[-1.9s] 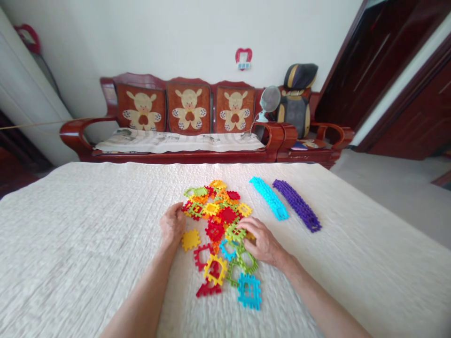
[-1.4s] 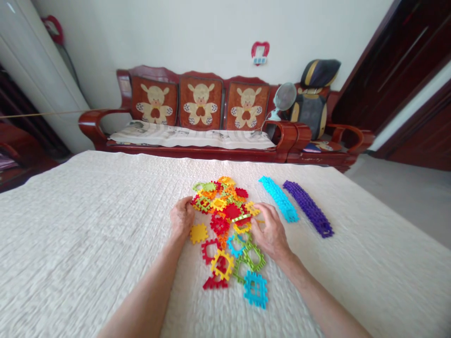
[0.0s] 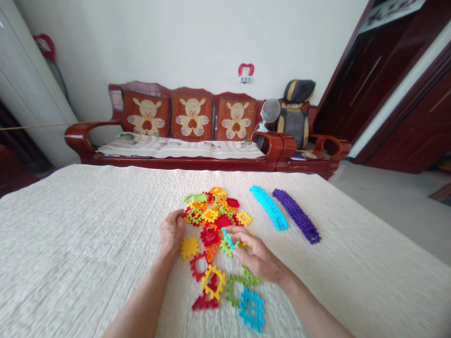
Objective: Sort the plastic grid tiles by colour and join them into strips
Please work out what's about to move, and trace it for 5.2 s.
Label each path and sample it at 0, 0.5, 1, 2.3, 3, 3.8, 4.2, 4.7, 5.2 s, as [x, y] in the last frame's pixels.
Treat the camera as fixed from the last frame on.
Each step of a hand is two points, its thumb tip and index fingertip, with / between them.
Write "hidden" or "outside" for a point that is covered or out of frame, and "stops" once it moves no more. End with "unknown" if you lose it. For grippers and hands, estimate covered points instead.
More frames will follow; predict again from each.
small light blue curved tile: [228, 238] [240, 228] [247, 217] [259, 237] [283, 223] stops
left hand: [179, 218]/[184, 212] [179, 218]/[184, 212] [180, 217]/[185, 212] [179, 218]/[184, 213] [180, 218]/[184, 213] [180, 217]/[184, 212] [177, 219]/[183, 212] [172, 239]/[180, 228] [173, 238]/[180, 229]
right hand: [236, 251]/[229, 246] [245, 234]/[241, 233] [249, 227]/[247, 223] [258, 241]/[259, 226] [280, 227]/[286, 214] [264, 237]/[260, 231] [264, 258]/[257, 254] [258, 327]/[253, 301] [260, 332]/[253, 311]

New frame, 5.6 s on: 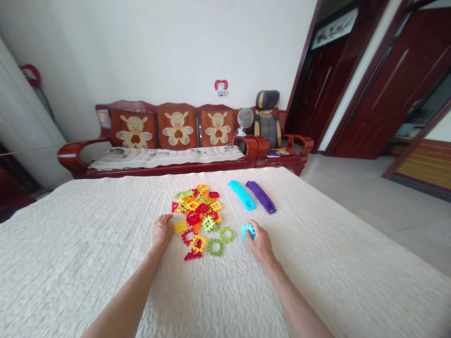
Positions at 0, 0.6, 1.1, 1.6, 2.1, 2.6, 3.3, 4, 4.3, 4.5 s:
light blue square grid tile: [248, 232] [248, 233] [248, 230] [251, 204] stops
solid red tile: [214, 194] [214, 194] [214, 194] [214, 194] [214, 194] [214, 194] [214, 194] [208, 197] [200, 199] [200, 199]
left hand: [169, 222]/[173, 217] [166, 221]/[171, 215] [168, 211]/[171, 206] [168, 210]/[171, 206] [168, 211]/[171, 206] [166, 207]/[169, 202] [174, 198]/[177, 193] [180, 197]/[183, 193] stops
right hand: [248, 231]/[248, 221] [246, 235]/[251, 225] [246, 232]/[249, 221] [248, 207]/[253, 198] [248, 208]/[252, 200] [247, 207]/[252, 197] [234, 210]/[231, 203] [206, 197]/[205, 193] [198, 202]/[198, 196] [198, 202]/[197, 196]

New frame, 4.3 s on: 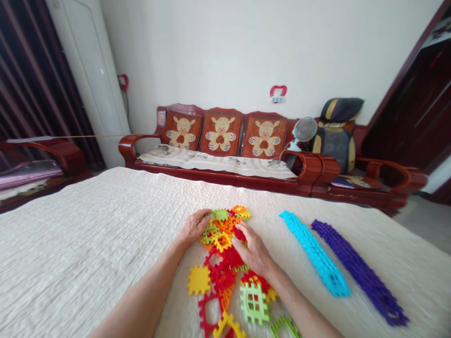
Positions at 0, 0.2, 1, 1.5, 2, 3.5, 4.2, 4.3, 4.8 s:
left hand: [208, 217]/[212, 212] [206, 216]/[210, 211] [205, 218]/[210, 212] [202, 216]/[208, 212] [200, 214]/[206, 210] [202, 216]/[207, 211] [202, 217]/[207, 212] [202, 218]/[208, 214] [197, 212]/[200, 207]
right hand: [235, 238]/[235, 226] [235, 238]/[233, 226] [255, 233]/[247, 228] [249, 237]/[243, 232] [245, 241]/[241, 234] [246, 230]/[248, 241] [236, 246]/[232, 244] [239, 248]/[234, 245] [242, 232]/[237, 225]

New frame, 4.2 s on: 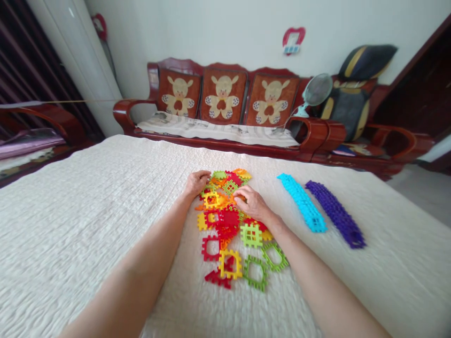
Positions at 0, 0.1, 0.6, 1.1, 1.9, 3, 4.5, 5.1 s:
right hand: [238, 199]/[234, 198] [240, 200]/[236, 199] [243, 189]/[238, 183] [245, 179]/[241, 185] [242, 191]/[241, 188] [249, 183]/[242, 179] [260, 185]/[258, 186] [261, 184]/[260, 181]

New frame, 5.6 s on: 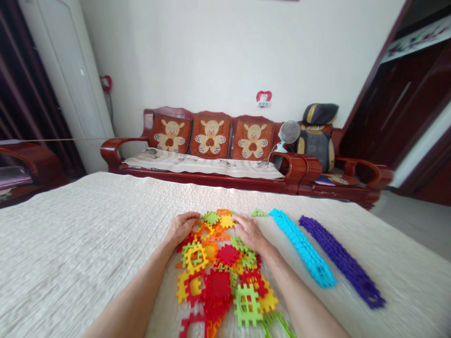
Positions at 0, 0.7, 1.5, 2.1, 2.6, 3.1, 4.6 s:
small light green grid tile: hidden hidden hidden hidden hidden [224, 266] [260, 229]
left hand: [194, 220]/[200, 218] [193, 220]/[200, 218] [193, 220]/[200, 217] [193, 220]/[200, 218] [192, 218]/[198, 215] [187, 214]/[191, 210] [196, 222]/[203, 217]
right hand: [238, 224]/[231, 219] [243, 225]/[234, 220] [241, 249]/[236, 240] [247, 258]/[235, 235] [235, 273]/[225, 250] [230, 277]/[217, 257] [265, 231]/[258, 217]

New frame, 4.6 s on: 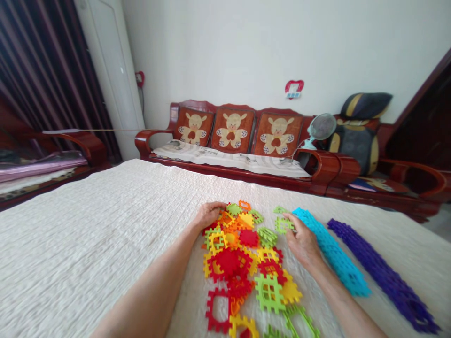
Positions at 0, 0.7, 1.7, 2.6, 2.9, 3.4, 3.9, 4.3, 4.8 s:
small light green grid tile: [284, 225] [284, 228] [277, 237] [284, 232] [283, 233] [283, 232] [285, 233] [287, 234] [261, 232]
right hand: [290, 228]/[282, 214] [290, 231]/[281, 223] [277, 243]/[275, 232] [286, 240]/[281, 222] [290, 240]/[281, 226] [283, 237]/[278, 225] [282, 235]/[283, 225] [285, 235]/[283, 226] [259, 235]/[256, 223]

